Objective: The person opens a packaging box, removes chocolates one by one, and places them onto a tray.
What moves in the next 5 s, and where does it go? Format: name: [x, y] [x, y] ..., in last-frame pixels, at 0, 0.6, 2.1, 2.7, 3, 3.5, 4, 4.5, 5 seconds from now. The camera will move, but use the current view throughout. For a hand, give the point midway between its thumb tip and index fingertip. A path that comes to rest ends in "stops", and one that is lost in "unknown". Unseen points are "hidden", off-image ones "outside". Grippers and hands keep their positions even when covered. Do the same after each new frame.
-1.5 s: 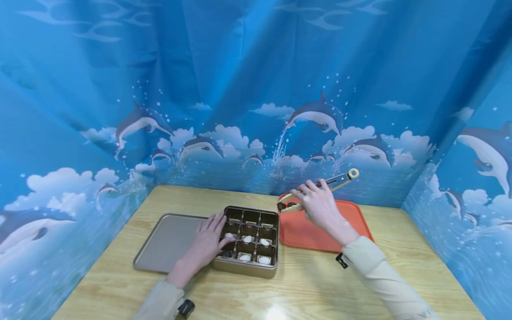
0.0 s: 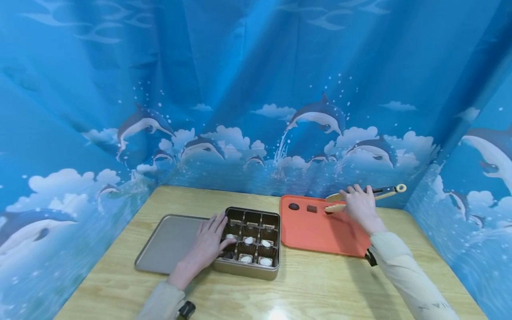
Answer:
metal tongs with cream tips: [365, 196] [350, 192] [247, 200] [241, 204] [251, 200] [275, 197] [343, 192] [380, 197] [382, 199]
round white chocolate: [230, 237] [230, 237] [230, 237] [229, 236] [229, 230] [242, 221] [302, 205] [344, 210] [346, 213]
left hand: [230, 228] [229, 228] [221, 223] stops
right hand: [340, 199] [322, 190] [232, 217] [228, 219] [234, 213] [255, 207] [317, 197] [356, 202] [359, 204]

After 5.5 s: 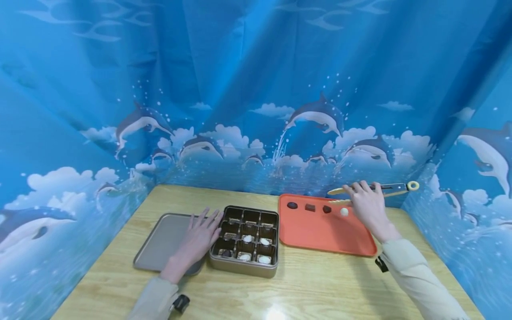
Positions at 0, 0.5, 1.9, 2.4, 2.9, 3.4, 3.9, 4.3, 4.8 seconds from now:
metal tongs with cream tips: [374, 191] [339, 189] [253, 203] [260, 204] [287, 197] [326, 191] [325, 197] [323, 199] [331, 196]
white heart-shaped chocolate: [247, 238] [247, 238] [247, 238] [246, 235] [253, 220] [285, 202] [293, 212] stops
right hand: [344, 194] [312, 192] [245, 223] [248, 220] [267, 208] [300, 196] [305, 204] [306, 205] [306, 201]

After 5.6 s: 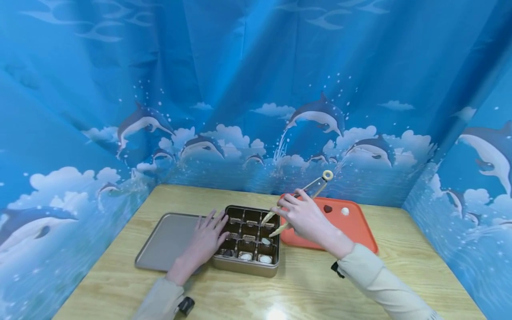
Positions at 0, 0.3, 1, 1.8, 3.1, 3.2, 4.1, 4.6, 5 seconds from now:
metal tongs with cream tips: [298, 203] [290, 207] [277, 210] [281, 210] [345, 197] [348, 197] [350, 203] [334, 195] [297, 196]
white teardrop-shaped chocolate: [266, 241] [266, 241] [266, 241] [266, 240] [302, 206] [306, 207] [312, 218] stops
right hand: [278, 219] [273, 222] [265, 224] [270, 225] [318, 200] [322, 201] [327, 206] [306, 198] [272, 203]

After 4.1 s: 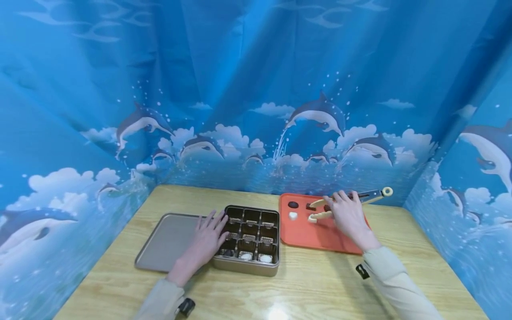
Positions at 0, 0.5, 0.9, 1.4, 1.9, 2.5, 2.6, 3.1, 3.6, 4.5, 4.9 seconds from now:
metal tongs with cream tips: [350, 203] [334, 195] [297, 196] [249, 210] [225, 216] [232, 215] [237, 215] [264, 209] [301, 203] [371, 202] [366, 203]
round dark chocolate: [227, 253] [227, 253] [227, 253] [227, 253] [226, 251] [224, 247] [224, 247] hidden hidden [331, 215] [331, 220]
right hand: [327, 205] [306, 198] [271, 203] [233, 228] [219, 237] [222, 234] [224, 231] [245, 225] [279, 211] [345, 209] [345, 212]

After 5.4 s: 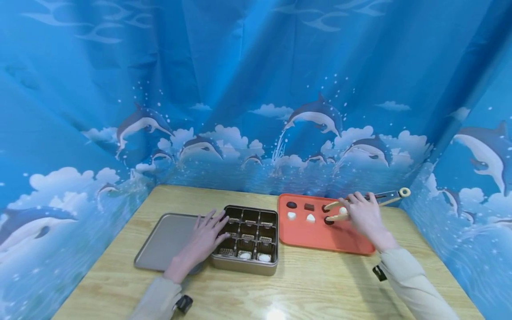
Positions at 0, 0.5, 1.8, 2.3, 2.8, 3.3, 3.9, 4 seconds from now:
metal tongs with cream tips: [367, 203] [353, 197] [268, 216] [251, 219] [258, 220] [281, 210] [329, 202] [342, 203]
oval white chocolate: [245, 256] [245, 256] [245, 256] [245, 256] [242, 253] [247, 236] [286, 215] [298, 213]
right hand: [343, 209] [325, 201] [250, 233] [239, 237] [243, 237] [261, 222] [304, 208] [318, 206]

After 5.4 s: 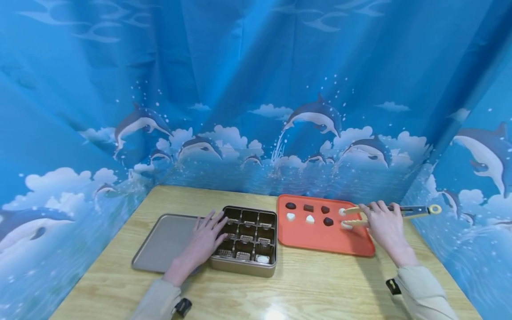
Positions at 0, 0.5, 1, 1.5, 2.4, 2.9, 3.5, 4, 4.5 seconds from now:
metal tongs with cream tips: [390, 213] [370, 202] [338, 202] [306, 215] [273, 224] [276, 227] [293, 217] [323, 199] [323, 210]
oval white chocolate: [262, 260] [262, 260] [262, 260] [262, 260] [262, 260] [262, 259] [260, 246] [281, 218] [291, 229]
right hand: [362, 215] [339, 204] [310, 207] [282, 228] [262, 240] [265, 244] [273, 230] [297, 209] [301, 220]

